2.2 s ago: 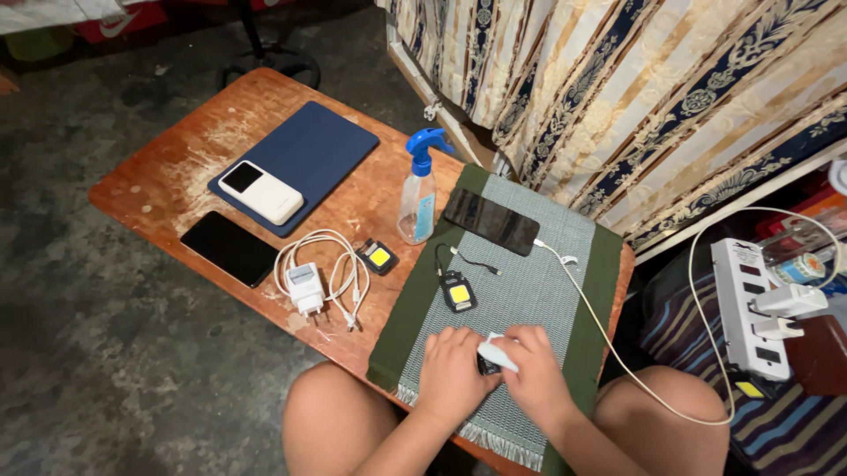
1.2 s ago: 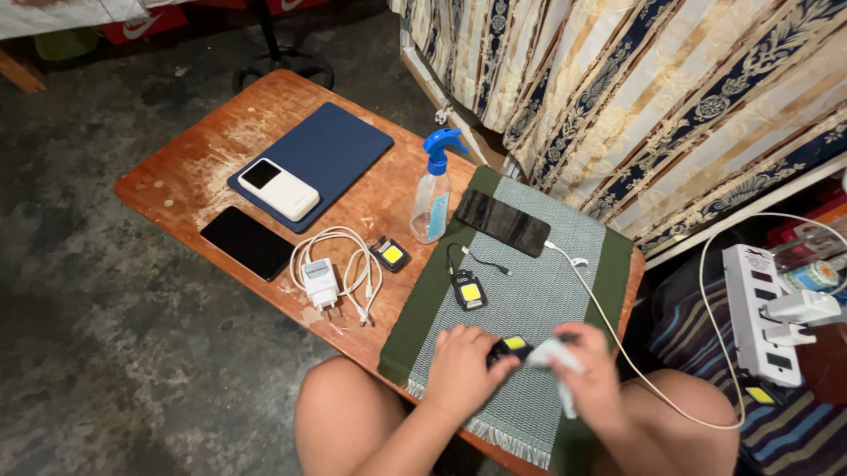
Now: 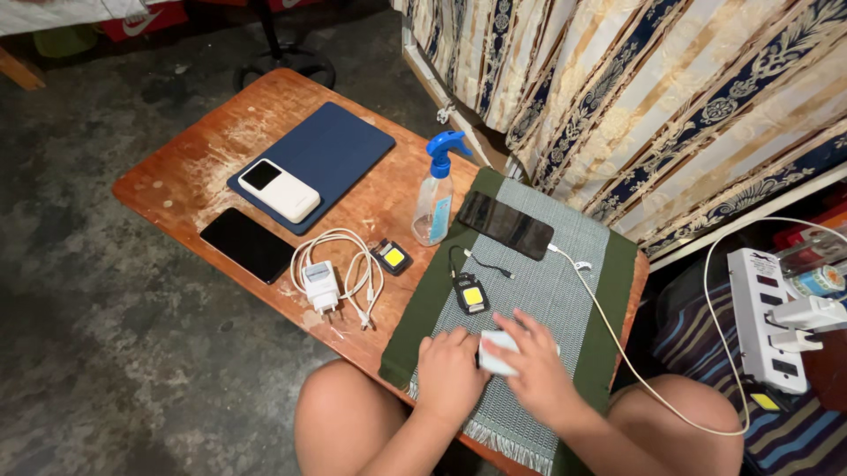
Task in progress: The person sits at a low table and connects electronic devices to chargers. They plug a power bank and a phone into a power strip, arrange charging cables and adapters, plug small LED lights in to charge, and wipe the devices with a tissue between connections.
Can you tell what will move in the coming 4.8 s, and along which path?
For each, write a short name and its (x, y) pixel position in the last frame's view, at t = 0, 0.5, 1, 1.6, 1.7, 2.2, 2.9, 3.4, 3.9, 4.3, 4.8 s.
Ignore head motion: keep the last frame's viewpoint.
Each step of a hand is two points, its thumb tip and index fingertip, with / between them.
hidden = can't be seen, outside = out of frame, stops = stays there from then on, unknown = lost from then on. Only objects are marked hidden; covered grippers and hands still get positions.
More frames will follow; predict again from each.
black keychain LED light: (480, 354) (496, 348) (504, 346) (517, 355) (520, 357) (517, 364) (527, 357) (528, 361) (503, 333) (477, 335) (490, 340)
white tissue: (499, 352) (513, 333) (546, 356) (521, 380) (524, 378) (522, 359) (538, 378) (551, 384) (589, 330) (564, 305) (564, 305)
left hand: (487, 369)/(480, 347) (501, 368)/(478, 342) (496, 369)/(482, 335) (504, 347)/(496, 343) (506, 351)/(498, 336) (523, 380)/(514, 345) (522, 377)/(510, 340) (525, 378)/(507, 342) (480, 317)/(500, 315) (455, 308)/(479, 339) (468, 320)/(487, 330)
right hand: (512, 371)/(485, 344) (515, 341)/(501, 321) (549, 359)/(543, 345) (537, 395)/(519, 373) (533, 387)/(521, 370) (536, 377)/(516, 341) (549, 400)/(529, 367) (550, 390)/(538, 366) (586, 329)/(590, 300) (508, 343)/(510, 324) (506, 352)/(506, 349)

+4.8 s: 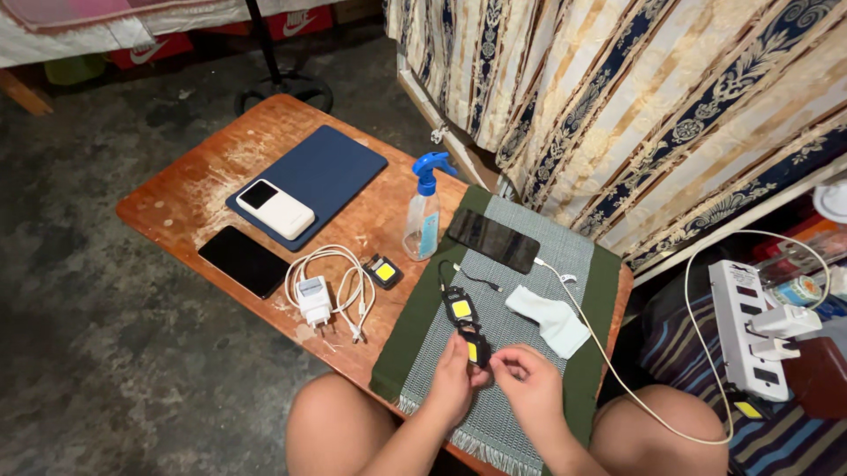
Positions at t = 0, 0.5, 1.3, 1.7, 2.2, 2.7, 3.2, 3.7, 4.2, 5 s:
black keychain LED light: (474, 350) (499, 372) (489, 362) (499, 365) (509, 361) (517, 361) stops
left hand: (456, 333)/(475, 342) (502, 387)/(495, 366) (473, 343)/(500, 374) (479, 343)/(511, 368) (473, 355)/(477, 348) (475, 354)/(479, 347) (598, 382)/(599, 377) (754, 387)/(754, 373) (775, 335)/(804, 324) (754, 335)/(806, 326)
right hand: (494, 363)/(494, 360) (511, 373)/(504, 374) (504, 356)/(501, 346) (516, 352)/(509, 349) (516, 347)/(506, 343) (542, 351)/(526, 335) (685, 407)/(677, 396) (790, 374)/(799, 358) (762, 361)/(774, 340) (773, 361)/(777, 338)

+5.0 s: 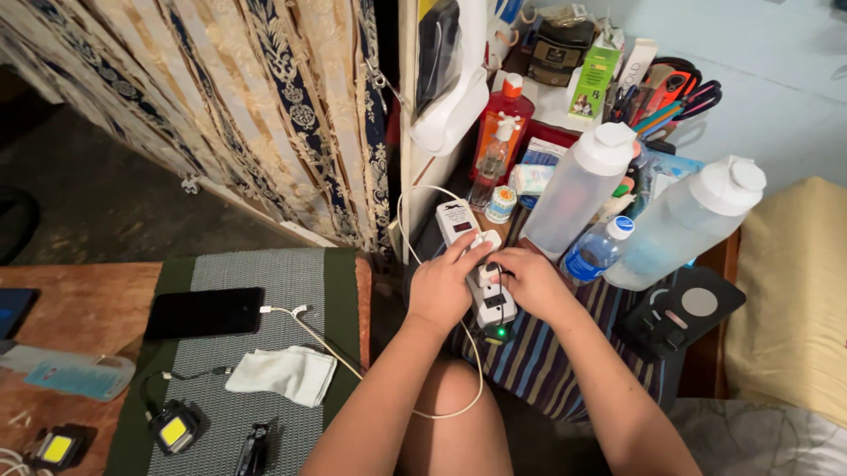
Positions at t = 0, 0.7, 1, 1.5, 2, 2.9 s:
small white USB charger: (488, 275) (491, 271) (491, 270) (502, 260) (493, 274) (319, 468)
black keychain LED light: (498, 333) (498, 333) (498, 333) (498, 333) (481, 327) outside
short black USB cable: (502, 299) (507, 295) (507, 296) (521, 288) (508, 303) outside
left hand: (463, 273)/(489, 245) (463, 276)/(491, 244) (461, 277)/(489, 244) (461, 277)/(490, 241) (492, 348)/(480, 311) outside
right hand: (496, 280)/(489, 259) (496, 276)/(492, 257) (496, 278)/(492, 259) (505, 265)/(502, 246) (494, 284)/(496, 263) outside/(296, 454)

